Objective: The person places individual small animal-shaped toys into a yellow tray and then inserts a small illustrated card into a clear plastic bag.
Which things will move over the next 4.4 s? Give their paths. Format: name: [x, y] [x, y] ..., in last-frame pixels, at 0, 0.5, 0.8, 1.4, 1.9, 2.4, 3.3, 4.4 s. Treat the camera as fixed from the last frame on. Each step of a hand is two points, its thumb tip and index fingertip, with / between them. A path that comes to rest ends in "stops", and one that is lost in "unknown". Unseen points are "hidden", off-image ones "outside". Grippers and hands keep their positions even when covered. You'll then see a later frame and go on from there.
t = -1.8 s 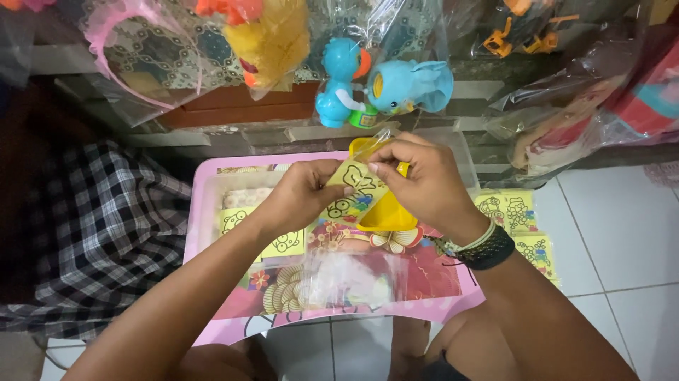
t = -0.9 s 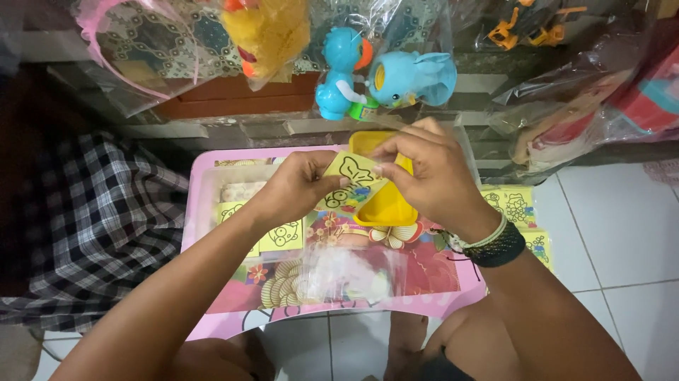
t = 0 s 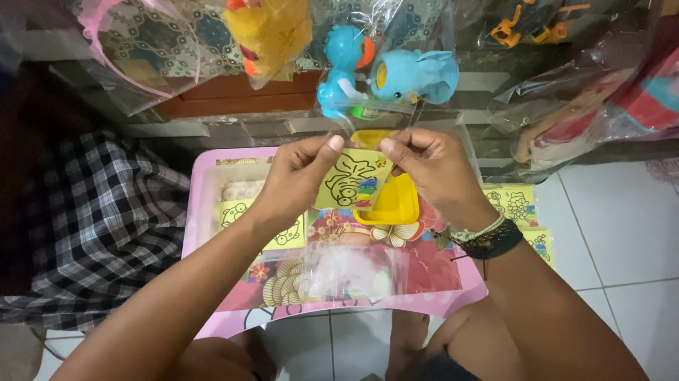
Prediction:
left hand: [336, 141]/[348, 160] [327, 137]/[334, 117] [344, 159]/[334, 121] [346, 157]/[352, 129] [340, 154]/[345, 123] [340, 155]/[346, 127] [344, 154]/[346, 135] [340, 155]/[341, 142]
right hand: [389, 146]/[384, 150] [382, 146]/[377, 152] [390, 141]/[385, 150] [397, 140]/[394, 128] [392, 149]/[392, 126] [387, 154]/[384, 134] [389, 155]/[386, 139] [389, 159]/[387, 150]

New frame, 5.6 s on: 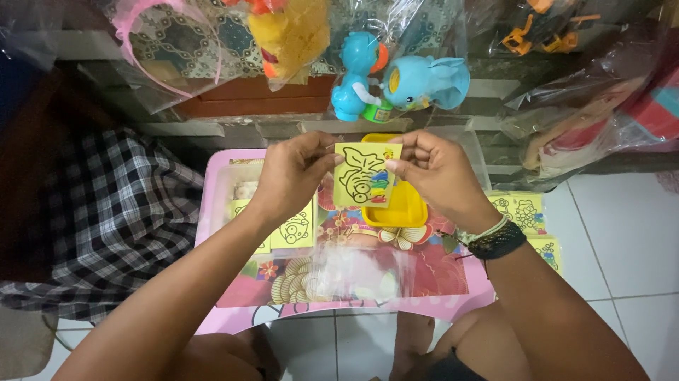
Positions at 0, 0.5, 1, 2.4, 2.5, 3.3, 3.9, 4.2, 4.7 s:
bagged yellow fish card with paint strip: [365, 175] [369, 170] [383, 169] [523, 288] [520, 283] [540, 261] stops
left hand: [337, 162]/[339, 150] [336, 162]/[335, 147] [338, 165]/[340, 151] [249, 174]/[249, 168] [254, 175]/[253, 168] [275, 191]/[280, 182] [268, 215]/[275, 196] [268, 213]/[272, 192] [264, 216]/[268, 194]
right hand: [394, 164]/[391, 150] [398, 155]/[398, 152] [410, 158]/[416, 158] [541, 276]/[544, 280] [540, 276]/[545, 280] [489, 187]/[479, 176] [331, 204]/[324, 198] [306, 230]/[295, 195] [311, 237]/[305, 196]

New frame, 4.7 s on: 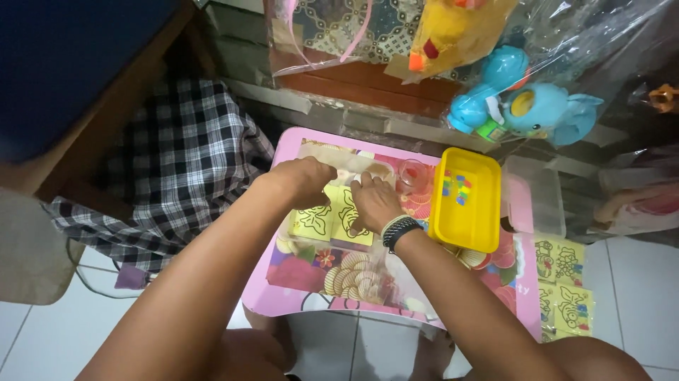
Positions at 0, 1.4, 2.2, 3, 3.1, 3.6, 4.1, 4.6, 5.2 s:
yellow fish drawing card: [351, 215] [423, 185] [333, 207] [350, 219] stops
small clear plastic bag: hidden hidden [380, 274] [398, 256] [404, 248] [421, 201] [430, 202] [427, 204] [420, 189]
left hand: [324, 202]/[330, 182] [384, 188]/[390, 180] [318, 209]/[318, 174] [349, 182]/[350, 165] [366, 180]/[362, 171] [422, 222]/[423, 205] [418, 218]/[421, 205] [422, 226]/[431, 205] [407, 208]/[415, 194]
right hand: [356, 233]/[358, 192] [434, 183]/[433, 162] [391, 284]/[394, 250] [424, 248]/[416, 250] [428, 242]/[422, 243] [437, 222]/[436, 222] [441, 230]/[453, 195] [440, 228]/[440, 221] [429, 209]/[436, 210]

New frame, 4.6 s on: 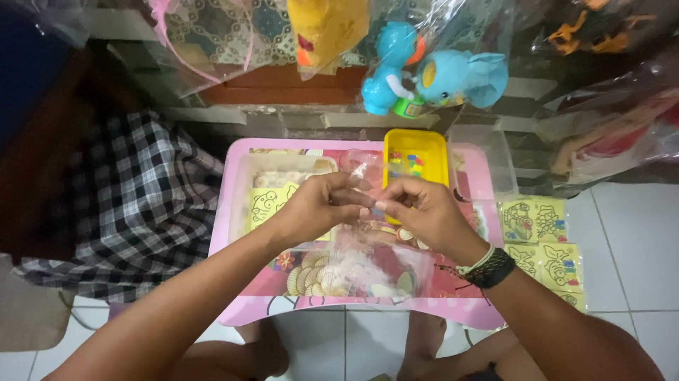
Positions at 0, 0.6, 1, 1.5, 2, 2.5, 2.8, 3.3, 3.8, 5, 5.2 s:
yellow fish drawing card: [272, 207] [272, 207] [272, 207] [278, 230] [285, 227] [280, 231] [277, 236] [284, 243] [299, 247] [390, 211] [425, 196]
small clear plastic bag: [364, 190] [353, 178] [314, 161] [259, 151] [248, 148] [241, 148] [241, 148] [251, 146] [269, 146] [334, 157] [322, 158]
left hand: [361, 213]/[369, 191] [346, 199]/[351, 183] [302, 186]/[301, 172] [262, 181]/[256, 172] [252, 180]/[247, 169] [245, 181]/[239, 172] [244, 181]/[240, 171] [250, 180]/[242, 174] [267, 179]/[250, 177] [322, 186]/[311, 185] [338, 191]/[337, 180]
right hand: [382, 212]/[381, 205] [365, 196]/[372, 195] [360, 184]/[359, 166] [315, 216]/[308, 190] [306, 232]/[300, 183] [305, 228]/[298, 176] [309, 214]/[298, 180] [312, 215]/[308, 208] [331, 217]/[328, 211] [409, 166]/[409, 169] [431, 153]/[435, 155]

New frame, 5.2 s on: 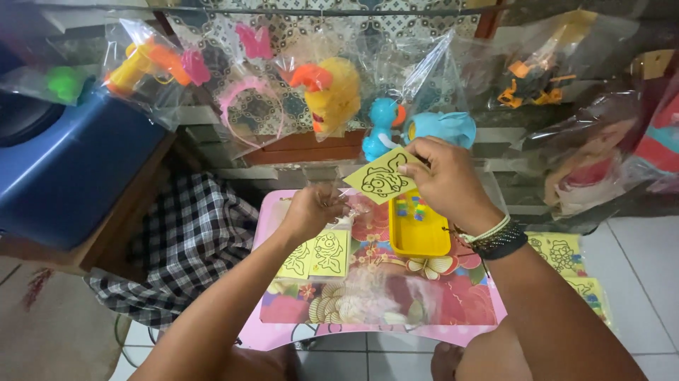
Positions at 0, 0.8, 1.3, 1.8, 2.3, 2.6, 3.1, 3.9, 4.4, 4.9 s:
yellow fish drawing card: [386, 177] [394, 169] [395, 176] [414, 170] [413, 179] [408, 180] [403, 178] [387, 184] [375, 195] [370, 206]
small clear plastic bag: [331, 187] [358, 201] [361, 198] [381, 191] [388, 187] [387, 185] [395, 184] [384, 186] [377, 188] [373, 194]
left hand: [345, 212]/[344, 204] [369, 222]/[369, 210] [374, 218]/[374, 206] [379, 219]/[384, 204] [381, 212]/[379, 207] [381, 208]/[380, 206] [385, 206]/[387, 201] [376, 199]/[377, 195] stops
right hand: [403, 166]/[406, 168] [417, 161]/[415, 161] [419, 169]/[417, 166] [438, 156]/[433, 154] [435, 159]/[423, 152] [429, 159]/[419, 151] [413, 160]/[414, 148] [405, 160]/[402, 154] [394, 170]/[386, 164] [384, 181]/[379, 174]

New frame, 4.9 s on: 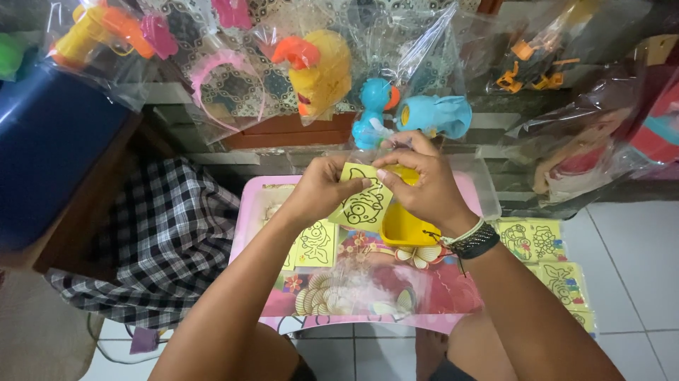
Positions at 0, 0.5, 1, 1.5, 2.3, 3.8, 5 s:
yellow fish drawing card: [361, 198] [354, 198] [359, 201] [365, 195] [361, 192] [337, 179] [336, 180]
small clear plastic bag: [365, 185] [360, 187] [364, 189] [369, 182] [365, 179] [341, 160] [339, 164]
left hand: [368, 186]/[367, 181] [359, 185]/[358, 179] [366, 186]/[365, 179] [361, 189]/[363, 183] [356, 198]/[356, 190] [329, 185]/[333, 174] [330, 186]/[331, 178]
right hand: [377, 172]/[373, 164] [375, 179]/[371, 167] [376, 174]/[374, 172] [382, 170]/[382, 167] [380, 173]/[380, 171] [401, 210]/[401, 207] [409, 194]/[408, 187]

